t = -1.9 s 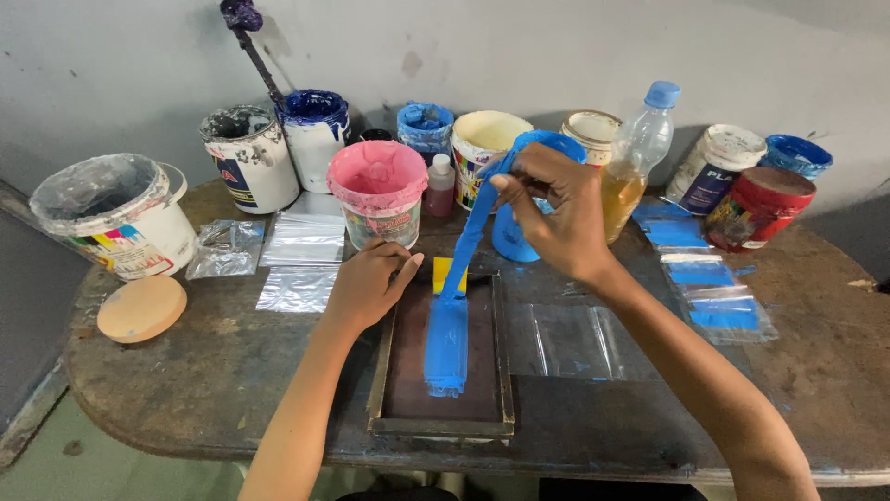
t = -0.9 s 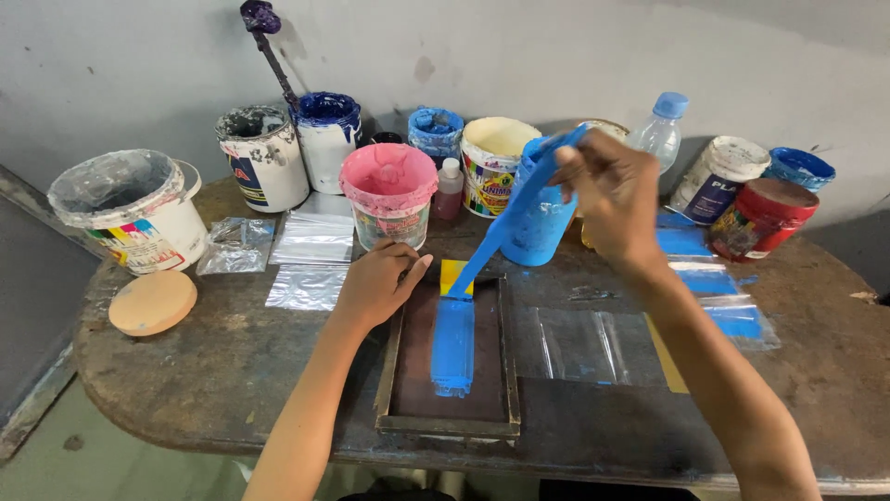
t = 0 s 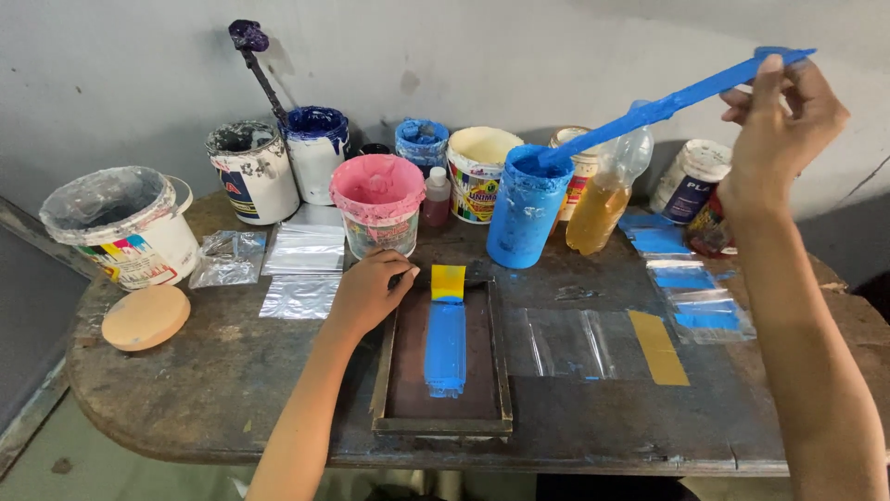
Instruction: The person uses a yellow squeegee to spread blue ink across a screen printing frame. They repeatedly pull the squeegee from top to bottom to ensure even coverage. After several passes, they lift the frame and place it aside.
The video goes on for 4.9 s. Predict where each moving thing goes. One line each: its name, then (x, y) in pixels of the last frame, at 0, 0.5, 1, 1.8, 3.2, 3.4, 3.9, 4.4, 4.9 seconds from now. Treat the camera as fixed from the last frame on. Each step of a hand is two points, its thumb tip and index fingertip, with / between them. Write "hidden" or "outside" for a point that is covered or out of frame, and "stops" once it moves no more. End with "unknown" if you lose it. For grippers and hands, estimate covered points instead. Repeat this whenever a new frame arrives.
blue ink stirring stick: (667, 106) (574, 138) stops
yellow squeegee: (448, 283) (448, 283) (448, 283) (443, 284) (438, 296) (435, 298) (433, 302) (433, 308) (432, 319)
left hand: (415, 273)/(414, 269) (409, 277)/(414, 269) (415, 269)/(421, 269) (419, 274)/(420, 271) (507, 416)/(379, 353) (510, 416)/(373, 357) (515, 424)/(381, 350) stops
right hand: (773, 59)/(748, 94) (584, 113)/(619, 142) (546, 142)/(562, 127) (458, 278)/(452, 262) (451, 302)/(448, 298) (452, 303)/(455, 308) (446, 304)/(453, 311) (450, 310)/(456, 318) (453, 323)/(459, 333)

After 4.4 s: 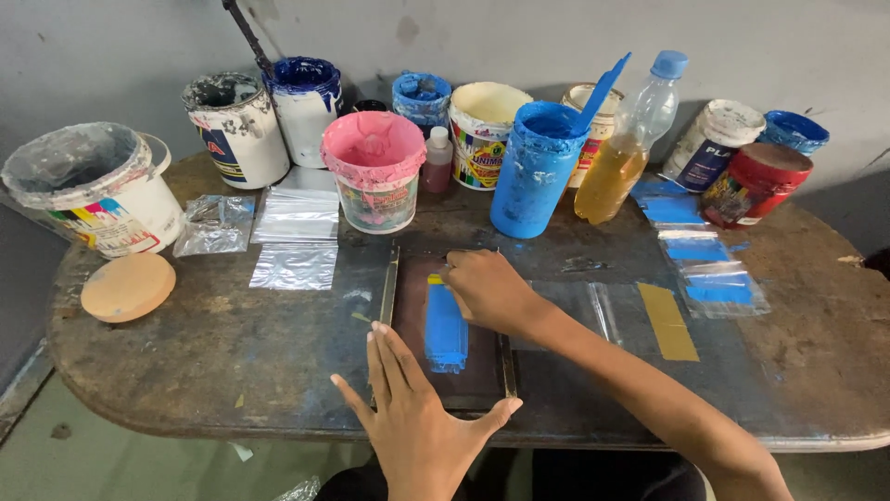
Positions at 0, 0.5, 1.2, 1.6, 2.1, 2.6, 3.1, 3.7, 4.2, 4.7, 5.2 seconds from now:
yellow squeegee: (437, 280) (437, 291) (436, 347) (436, 350) (437, 348) (456, 261) (447, 269) (439, 286) (441, 346) (446, 337) (459, 246)
right hand: (455, 282)/(462, 290) (458, 296)/(464, 307) (465, 345)/(461, 359) (479, 358)/(458, 362) (462, 344)/(456, 353) (462, 250)/(464, 263) (458, 269)/(451, 258) (474, 296)/(459, 291) (490, 349)/(455, 345) (463, 333)/(457, 340) (465, 239)/(465, 229)

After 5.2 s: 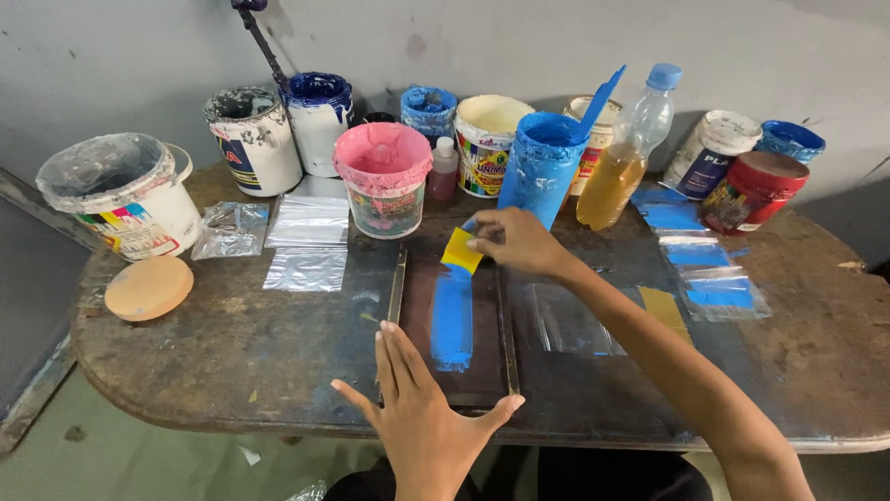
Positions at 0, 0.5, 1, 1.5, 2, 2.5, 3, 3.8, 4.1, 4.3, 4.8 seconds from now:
left hand: (524, 397)/(391, 328) (523, 397)/(389, 328) (523, 397)/(392, 327) (523, 397)/(392, 328) (522, 397)/(396, 322) (493, 419)/(416, 340) (454, 402)/(418, 392) (448, 397)/(409, 387) stops
right hand: (469, 243)/(468, 233) (460, 246)/(449, 233) (459, 244)/(451, 230) (465, 242)/(451, 228) (509, 266)/(504, 241) (579, 303)/(572, 280) (548, 334)/(528, 292) stops

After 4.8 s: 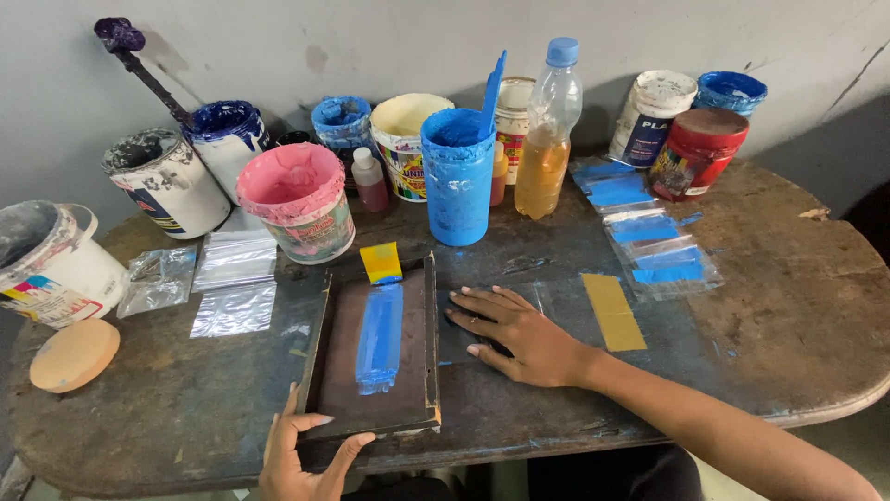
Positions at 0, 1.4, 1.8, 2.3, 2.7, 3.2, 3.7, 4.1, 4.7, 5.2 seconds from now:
wooden screen printing frame: (377, 345) hidden (353, 353) (436, 331) (440, 335) (443, 342) stops
right hand: (472, 350)/(448, 314) (475, 345)/(450, 312) (489, 308)/(471, 284) (505, 271)/(496, 233) (497, 272)/(491, 237) (490, 284)/(486, 247) stops

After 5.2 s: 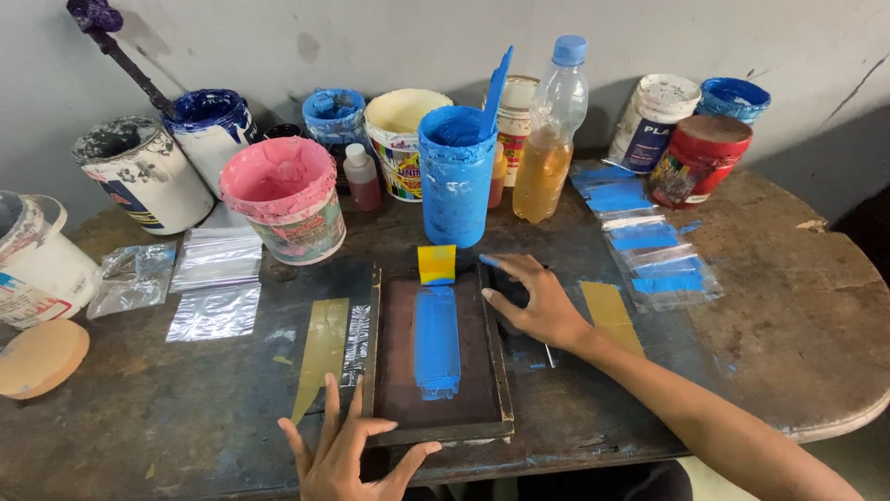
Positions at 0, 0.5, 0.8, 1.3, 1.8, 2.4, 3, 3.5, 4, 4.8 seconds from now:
yellow squeegee: (437, 264) (437, 264) (437, 264) (437, 264) (437, 264) (437, 264) (432, 271) (429, 286) (421, 323) (421, 397)
left hand: (434, 442)/(392, 435) (339, 349)/(348, 303) (347, 355)/(355, 314) (339, 355)/(344, 316) (340, 361)/(349, 318) (458, 426)/(397, 338) (514, 432)/(391, 327) (515, 433)/(378, 335) (514, 431)/(374, 337) (509, 430)/(381, 343)
right hand: (485, 293)/(482, 256) (480, 298)/(482, 256) (479, 304)/(483, 255) (480, 304)/(483, 256) (480, 304)/(482, 256) (458, 268)/(449, 234) (443, 266)/(442, 246) (446, 290)/(445, 284) (465, 324)/(453, 327) (469, 376)/(456, 384)

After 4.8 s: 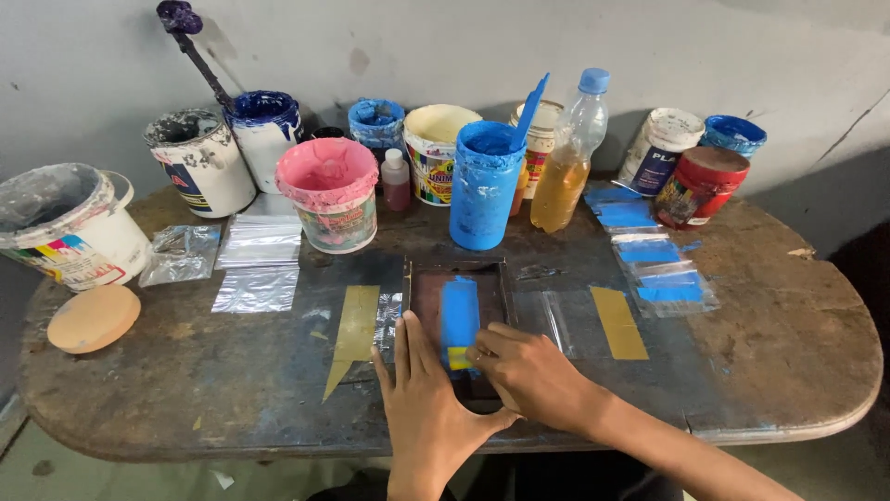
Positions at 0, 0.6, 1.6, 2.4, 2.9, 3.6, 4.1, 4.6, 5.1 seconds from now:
yellow squeegee: (460, 358) (459, 359) (462, 349) (454, 282) (454, 280) (452, 305) (455, 356) (459, 323) (464, 263)
right hand: (491, 355)/(480, 361) (492, 361)/(479, 364) (481, 350)/(470, 345) (472, 280)/(470, 283) (474, 282)/(477, 286) (468, 307)/(480, 315) (483, 355)/(486, 365) (473, 328)/(464, 323) (472, 253)/(464, 244)

